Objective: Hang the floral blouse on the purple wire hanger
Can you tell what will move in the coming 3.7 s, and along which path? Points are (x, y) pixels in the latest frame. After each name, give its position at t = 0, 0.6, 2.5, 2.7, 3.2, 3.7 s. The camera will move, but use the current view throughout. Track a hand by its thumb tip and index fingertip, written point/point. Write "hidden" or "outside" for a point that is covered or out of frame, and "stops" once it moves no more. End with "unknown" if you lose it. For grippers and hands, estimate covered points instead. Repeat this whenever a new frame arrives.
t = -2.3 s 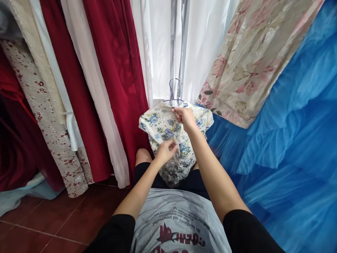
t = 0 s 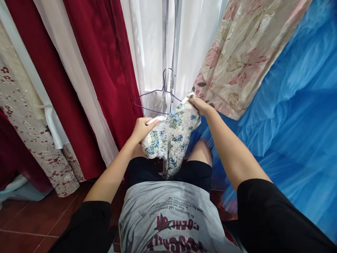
purple wire hanger: (164, 101) (165, 98) (181, 95) (172, 91) (170, 101) (179, 100)
left hand: (158, 120)/(148, 128) (134, 106)/(134, 104) (138, 109)/(153, 109) (147, 121)/(151, 118) (162, 140)/(158, 136) (169, 147)/(164, 143)
right hand: (186, 99)/(188, 100) (186, 103)/(186, 103) (213, 108)/(212, 112) (205, 100)/(205, 106) (213, 120)/(209, 119) (169, 140)/(172, 146)

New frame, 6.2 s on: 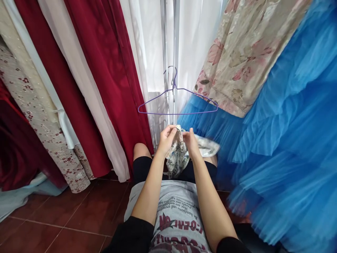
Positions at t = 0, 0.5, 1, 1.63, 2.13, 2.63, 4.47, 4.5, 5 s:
white blouse with blue floral print: (182, 150) (186, 154) (163, 140) (173, 132) (178, 131) (175, 132) (163, 133) (163, 134) (166, 134)
purple wire hanger: (177, 101) (177, 101) (177, 101) (177, 101) (177, 101) (177, 101) (166, 100) stops
left hand: (177, 128)/(177, 128) (178, 152)/(176, 157) (137, 114)/(141, 112) (149, 104)/(152, 106) (147, 102)/(148, 101) (143, 110)/(140, 105) unknown

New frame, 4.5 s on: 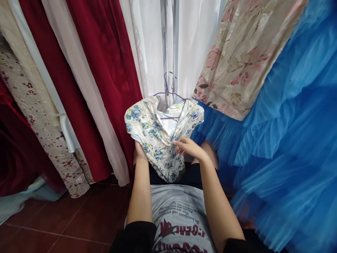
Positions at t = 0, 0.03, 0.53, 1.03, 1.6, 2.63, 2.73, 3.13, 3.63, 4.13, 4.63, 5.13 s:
white blouse with blue floral print: (164, 136) (164, 137) (167, 137) (171, 133) (168, 132) (175, 132) (175, 136) (175, 153) (191, 149) (173, 141) (170, 132) (170, 133)
purple wire hanger: (168, 104) (168, 104) (165, 104) (165, 104) (165, 104) (165, 104) (165, 104) (165, 104) (165, 104) (165, 104) (165, 104) (162, 93)
right hand: (172, 142)/(175, 146) (170, 144)/(175, 146) (174, 144)/(176, 149) (172, 145)/(176, 151) (172, 104)/(173, 106) (175, 133)/(175, 136) (182, 134)/(181, 138) (178, 136)/(175, 136) (204, 123)/(205, 125) (187, 105)/(189, 108) (191, 105)/(189, 105) (195, 85)/(195, 94)

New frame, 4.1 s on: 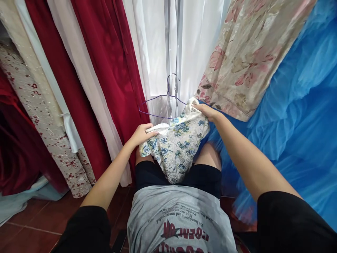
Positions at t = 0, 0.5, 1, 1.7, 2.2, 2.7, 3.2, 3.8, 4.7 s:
white blouse with blue floral print: (176, 142) (173, 133) (173, 134) (167, 139) (177, 138) (175, 136) (181, 133) (178, 133) (184, 130)
purple wire hanger: (168, 106) (168, 106) (168, 95) (168, 102) (174, 104) (183, 104) stops
left hand: (158, 133)/(151, 135) (140, 104)/(142, 102) (149, 99)/(146, 101) unknown
right hand: (190, 106)/(193, 109) (195, 106)/(193, 106) (199, 86)/(199, 95) (212, 106)/(208, 111) (212, 107)/(211, 112) (171, 144)/(173, 151) (176, 142)/(178, 148) (183, 102)/(184, 106) (183, 124)/(181, 128)

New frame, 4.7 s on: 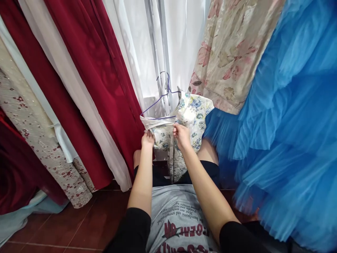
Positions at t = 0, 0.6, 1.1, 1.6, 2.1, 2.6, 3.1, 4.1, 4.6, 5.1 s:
white blouse with blue floral print: (179, 129) (178, 157) (186, 145) (165, 139) (174, 135) (176, 132) (172, 135) hidden hidden (160, 135)
purple wire hanger: (168, 104) (168, 104) (168, 104) (168, 104) (168, 104) (168, 104) (168, 104) hidden hidden (162, 107)
left hand: (149, 129)/(152, 129) (176, 129)/(178, 129) (161, 153)/(159, 156) (142, 113)/(141, 114) (145, 107)/(148, 101) (139, 110)/(140, 111) (136, 118)/(137, 118) unknown
right hand: (176, 123)/(175, 127) (174, 138)/(171, 142) (191, 115)/(191, 114) (178, 118)/(178, 119) (197, 104)/(203, 96) (198, 99)/(195, 103) (205, 101)/(195, 108) (200, 152)/(178, 129) (195, 135)/(182, 134) (188, 133)/(183, 138)

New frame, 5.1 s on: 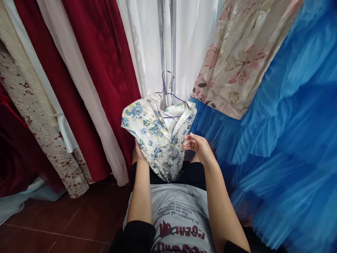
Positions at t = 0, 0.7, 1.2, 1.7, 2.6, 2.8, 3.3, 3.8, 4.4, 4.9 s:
white blouse with blue floral print: (161, 134) (165, 134) (170, 131) (168, 132) (171, 135) (179, 144) (173, 153) (192, 155) (173, 138) (172, 133)
purple wire hanger: (166, 105) (158, 107) stops
left hand: (139, 135)/(148, 132) (145, 134)/(138, 132) (172, 145)/(172, 147) (166, 145)/(168, 144) (143, 125)/(143, 132) (157, 127)/(158, 132) (176, 127)/(177, 128) (179, 168)/(178, 164) (160, 123)/(154, 124) (136, 121)/(135, 120)
right hand: (189, 134)/(184, 139) (176, 140)/(176, 144) (169, 132)/(172, 138) (166, 99)/(168, 101) (171, 125)/(173, 129) (192, 135)/(192, 142) (173, 146)/(176, 148) (205, 139)/(205, 138) (183, 100)/(186, 104) (185, 104)/(186, 106)

